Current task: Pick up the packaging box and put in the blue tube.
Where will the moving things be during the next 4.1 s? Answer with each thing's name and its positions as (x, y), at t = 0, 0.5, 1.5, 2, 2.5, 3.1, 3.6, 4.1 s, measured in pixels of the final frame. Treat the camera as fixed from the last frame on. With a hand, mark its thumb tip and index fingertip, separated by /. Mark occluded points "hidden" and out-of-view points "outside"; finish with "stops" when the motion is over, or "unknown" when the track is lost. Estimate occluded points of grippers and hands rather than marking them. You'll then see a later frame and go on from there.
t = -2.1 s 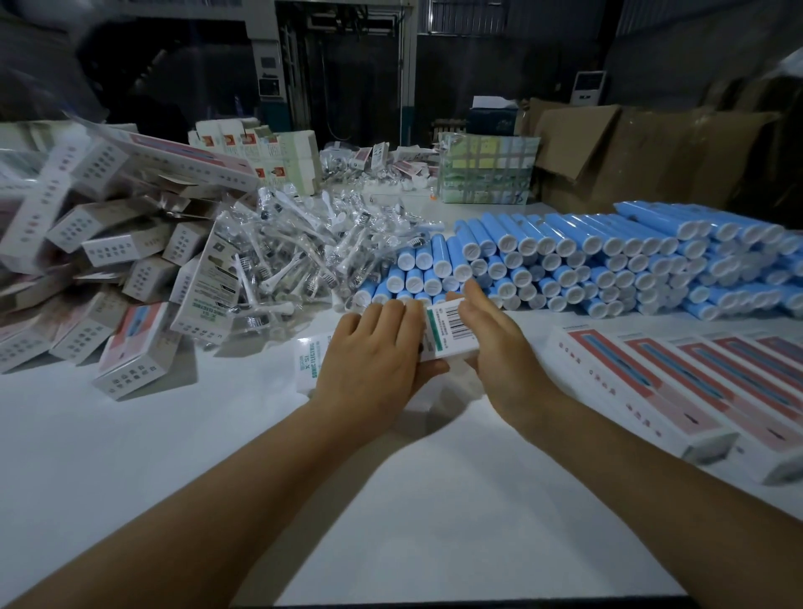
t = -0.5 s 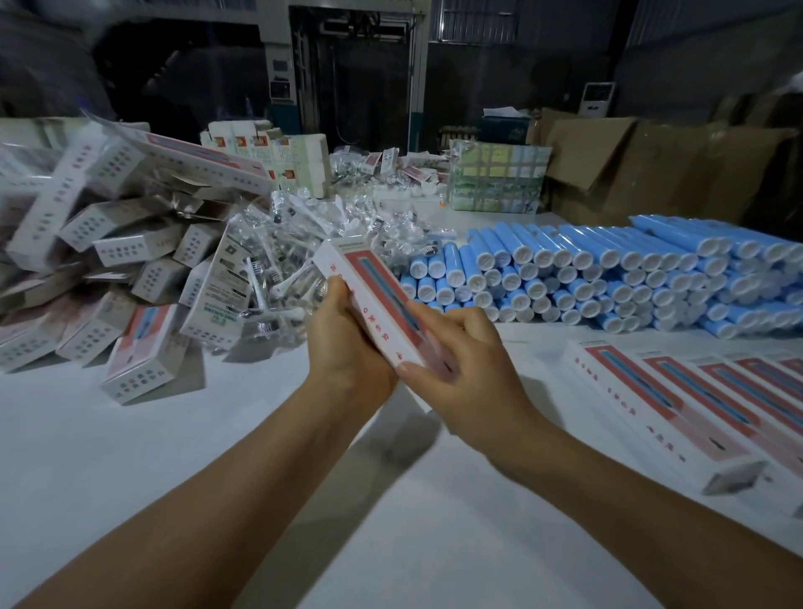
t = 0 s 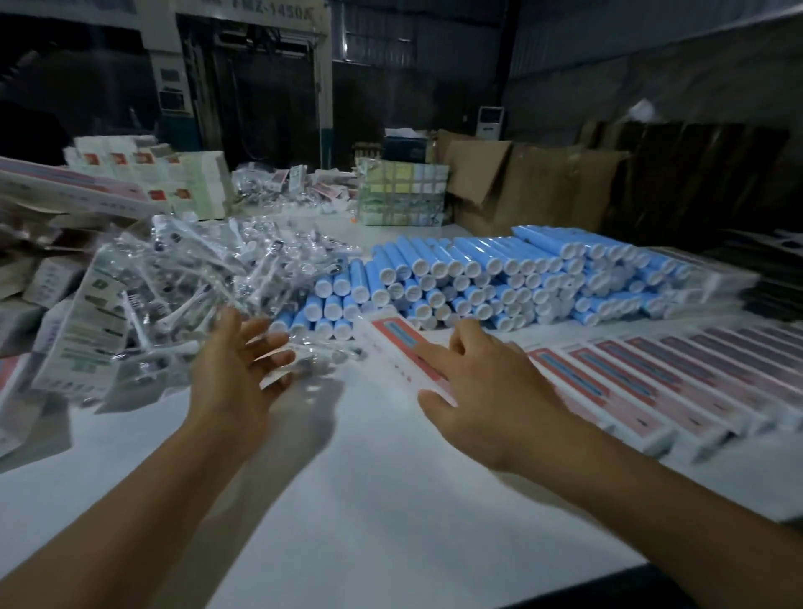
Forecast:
white and pink toothbrush box: (420, 367) (540, 386) hidden hidden hidden (552, 387) stops
white and pink toothbrush box: hidden hidden outside hidden hidden (310, 364) (286, 391) (303, 392)
left hand: (232, 306)/(279, 318) (336, 379)/(335, 401) (283, 361)/(273, 376) unknown
right hand: (408, 377)/(404, 327) (513, 388)/(523, 366) (354, 374)/(352, 390) unknown

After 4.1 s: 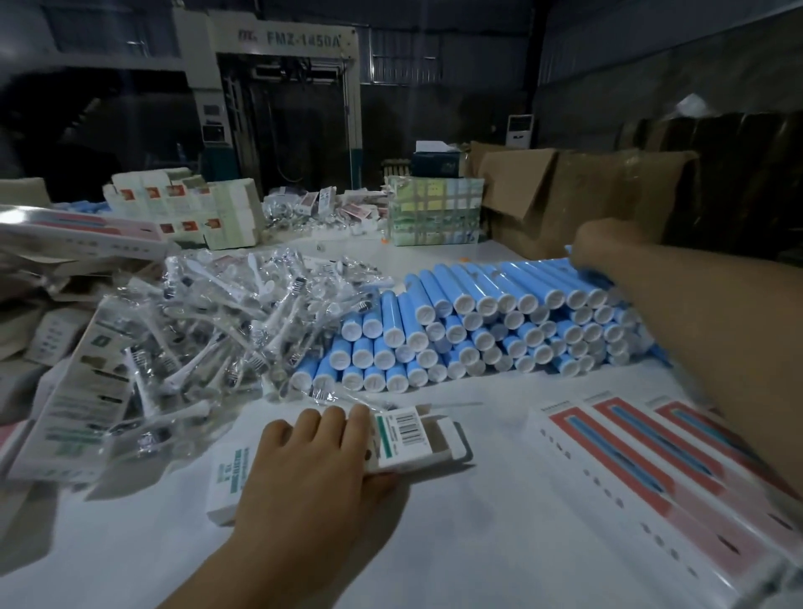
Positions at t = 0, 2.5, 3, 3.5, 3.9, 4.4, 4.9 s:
white and pink toothbrush box: (326, 460) hidden (312, 449) (309, 447) (298, 445) (303, 458) (314, 464)
wrapped toothbrush head: hidden (119, 411) (458, 380) hidden hidden hidden hidden
right hand: (582, 266)/(592, 262) (117, 402)/(115, 404) (493, 350)/(510, 345) (467, 356)/(443, 375) (421, 410)/(408, 424) (409, 424)/(398, 429) (415, 431)/(392, 422)

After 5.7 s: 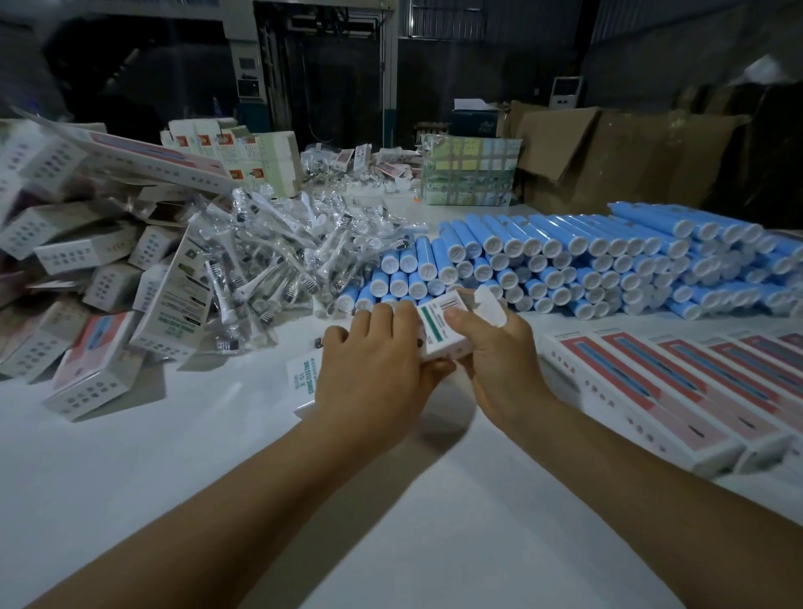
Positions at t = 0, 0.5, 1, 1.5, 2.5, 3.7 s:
white and pink toothbrush box: (380, 352) (378, 349) (375, 352) (379, 358) (362, 357) (650, 390)
left hand: (451, 353)/(403, 304) (445, 352)/(394, 304) (438, 360)/(389, 310) (438, 372)/(391, 319) (438, 354)/(393, 291) (353, 304)/(365, 314)
right hand: (444, 310)/(447, 291) (474, 280)/(424, 302) (458, 304)/(443, 283) (462, 311)/(444, 287) (442, 314)/(424, 312) (596, 385)/(595, 355)

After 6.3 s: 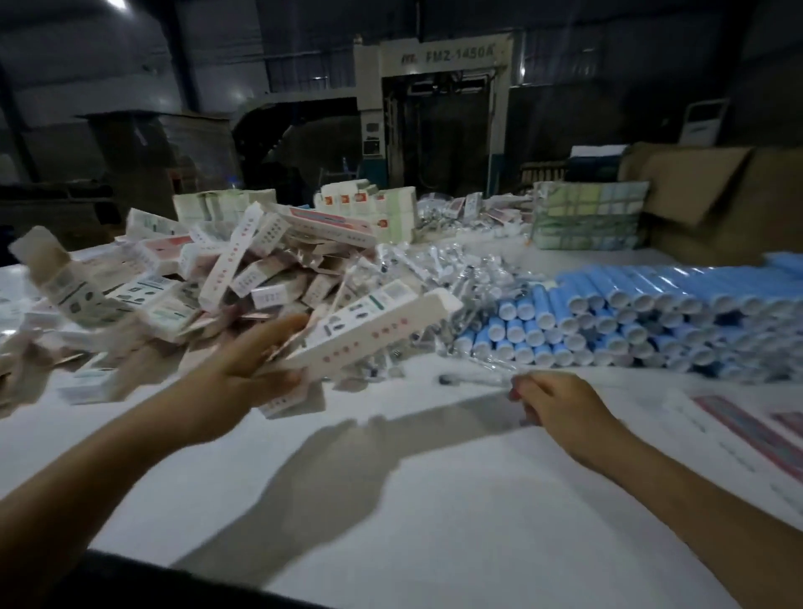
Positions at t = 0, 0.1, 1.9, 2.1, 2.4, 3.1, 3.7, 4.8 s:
white and pink toothbrush box: (358, 333) (450, 355) (511, 395) (512, 393) (501, 386) (503, 389) (532, 433) (507, 389)
blue tube: hidden hidden hidden outside (714, 253) (600, 363) hidden hidden
left hand: (318, 364)/(329, 309) (385, 384)/(400, 325) (561, 414)/(524, 389) (562, 413)/(524, 385) (555, 399)/(524, 343) (554, 401)/(516, 350) (596, 450)/(554, 404) (568, 404)/(526, 358)
right hand: (513, 378)/(515, 410) (565, 342)/(532, 377) unknown

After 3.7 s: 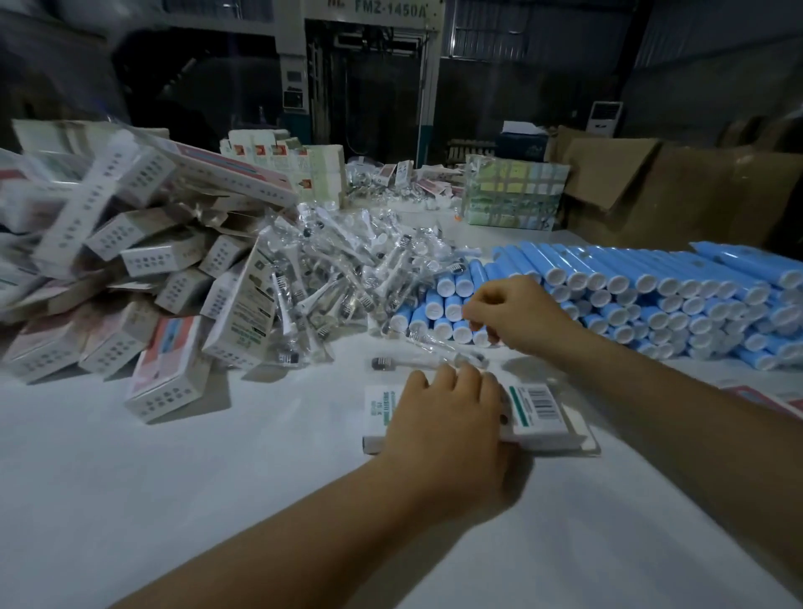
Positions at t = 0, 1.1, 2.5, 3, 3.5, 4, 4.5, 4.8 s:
white and pink toothbrush box: (467, 418) (442, 372) (439, 362) (437, 372) (439, 371) (448, 373) stops
left hand: (533, 435)/(489, 385) (507, 387)/(461, 336) (483, 382)/(437, 333) (485, 397)/(443, 343) (489, 389)/(445, 340) (516, 387)/(456, 341) (489, 399)/(449, 346) (491, 400)/(450, 347)
right hand: (471, 305)/(478, 326) (592, 304)/(603, 300) (521, 348)/(546, 297) (521, 354)/(518, 350) (553, 323)/(565, 308) (516, 353)/(516, 323) (534, 340)/(504, 332) (532, 350)/(520, 321)

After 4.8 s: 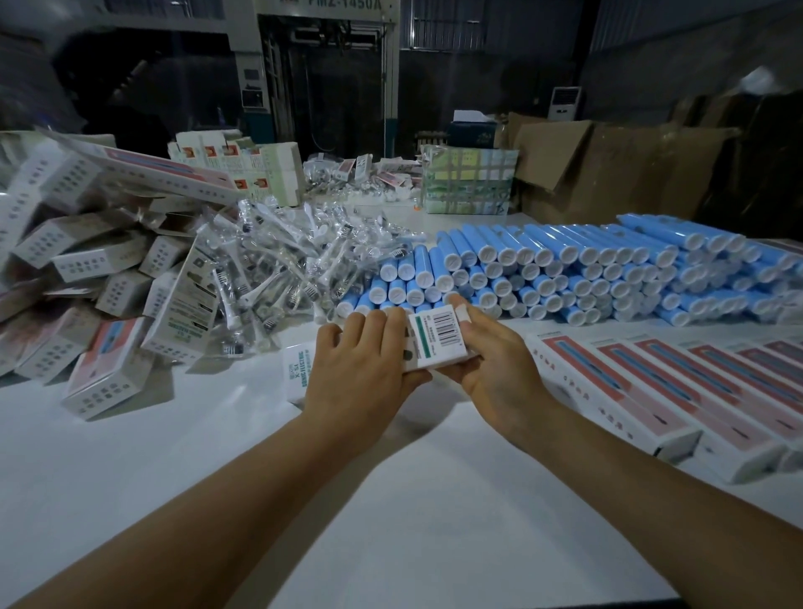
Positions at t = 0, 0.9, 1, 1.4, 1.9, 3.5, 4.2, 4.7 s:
white and pink toothbrush box: (379, 353) (373, 358) (374, 357) (360, 299) (452, 352) hidden hidden hidden
white and pink toothbrush box: (109, 364) (109, 364) (109, 364) (109, 364) (109, 364) (97, 361) (250, 369) (370, 374)
left hand: (422, 371)/(384, 325) (424, 377)/(382, 327) (435, 368)/(388, 315) (334, 253)/(383, 271) (326, 296)/(348, 311) (122, 321)/(87, 341) unknown
right hand: (457, 322)/(444, 296) (438, 331)/(439, 298) (433, 329)/(427, 297) (378, 354)/(392, 281) (446, 370)/(444, 305) (404, 370)/(408, 382) (407, 366)/(407, 381) (448, 303)/(431, 320)

